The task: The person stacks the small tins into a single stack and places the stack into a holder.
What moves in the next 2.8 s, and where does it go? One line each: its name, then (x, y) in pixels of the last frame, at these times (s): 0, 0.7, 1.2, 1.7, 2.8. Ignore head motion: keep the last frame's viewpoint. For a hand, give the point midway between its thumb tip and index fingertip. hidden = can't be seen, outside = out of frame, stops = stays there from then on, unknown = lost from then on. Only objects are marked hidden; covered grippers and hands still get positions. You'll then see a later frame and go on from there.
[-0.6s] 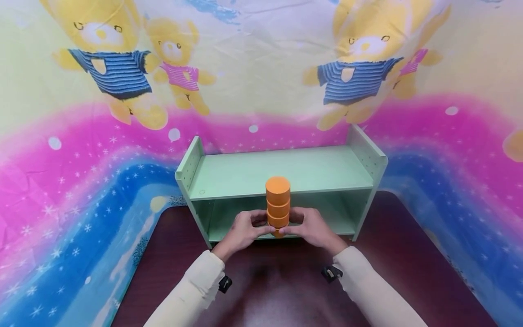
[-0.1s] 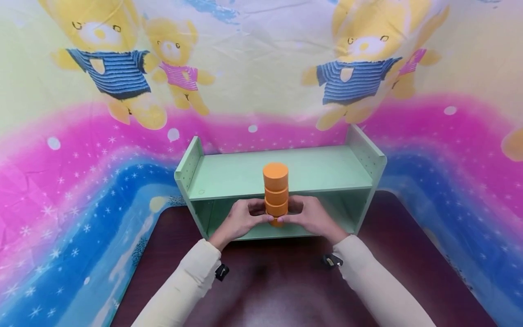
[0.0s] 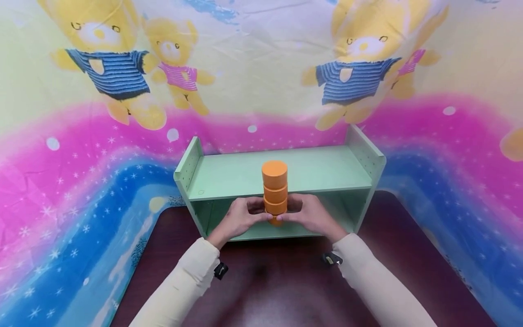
stack of orange tins: (275, 192) (273, 176) (273, 167) (274, 164) (273, 157)
left hand: (275, 210) (274, 196) (273, 187) (274, 183) (273, 175)
right hand: (279, 210) (278, 197) (278, 187) (279, 183) (277, 176)

